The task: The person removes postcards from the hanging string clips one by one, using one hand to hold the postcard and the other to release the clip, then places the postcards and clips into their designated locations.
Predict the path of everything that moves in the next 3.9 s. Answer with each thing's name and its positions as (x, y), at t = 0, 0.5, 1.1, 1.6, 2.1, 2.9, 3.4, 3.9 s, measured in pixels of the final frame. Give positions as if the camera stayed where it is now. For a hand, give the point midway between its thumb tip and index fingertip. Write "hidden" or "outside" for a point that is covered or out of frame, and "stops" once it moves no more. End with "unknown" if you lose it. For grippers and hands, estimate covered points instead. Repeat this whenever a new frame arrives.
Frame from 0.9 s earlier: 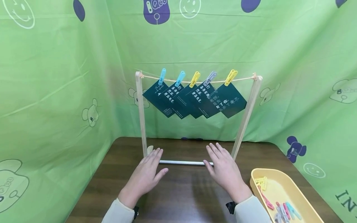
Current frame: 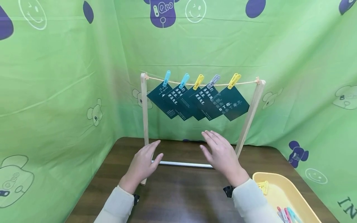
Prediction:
left hand: (165, 148) (169, 137) (167, 129) (166, 122) (167, 117) (171, 115) stops
right hand: (205, 141) (200, 127) (201, 116) (198, 104) (189, 92) (178, 75) (174, 71) (168, 71)

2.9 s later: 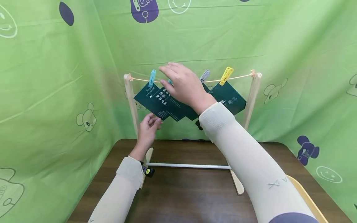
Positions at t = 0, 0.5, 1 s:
right hand: (162, 74) (158, 70) (153, 69)

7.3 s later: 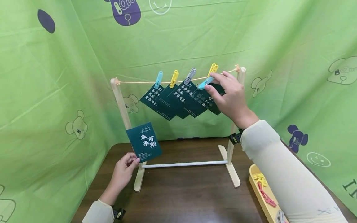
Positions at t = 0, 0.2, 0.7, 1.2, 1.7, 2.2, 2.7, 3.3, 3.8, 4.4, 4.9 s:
dark green postcard with four large white characters: (144, 142) (144, 145) (148, 154) (153, 164) (155, 173) (156, 186) (157, 195) (157, 199) (156, 201) (158, 203) (157, 204)
light blue clothespin: (205, 83) (211, 88) (223, 98) (237, 104) (249, 112) (260, 125) (268, 142) (271, 159) (275, 169) hidden hidden
left hand: (141, 161) (140, 162) (142, 172) (146, 181) (147, 190) (146, 202) (145, 210) (145, 214) (144, 216) (143, 220) outside
right hand: (212, 79) (219, 83) (233, 94) (247, 102) (257, 112) (269, 126) (275, 142) (278, 159) (275, 172) (275, 183) (276, 188)

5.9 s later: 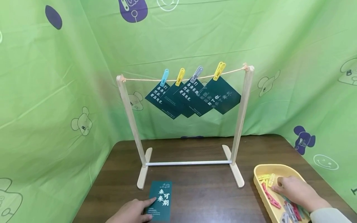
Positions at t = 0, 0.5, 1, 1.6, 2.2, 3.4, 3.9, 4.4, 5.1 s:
left hand: (158, 211) (155, 206) (152, 187) (149, 165) (151, 151) (165, 125) (165, 119) (165, 115) (170, 115)
right hand: (281, 190) (282, 183) (283, 160) (266, 139) (251, 122) (208, 80) (194, 70) (187, 68) (175, 61)

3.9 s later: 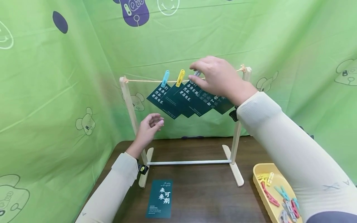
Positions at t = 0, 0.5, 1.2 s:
right hand: (193, 71) (187, 69) (175, 63)

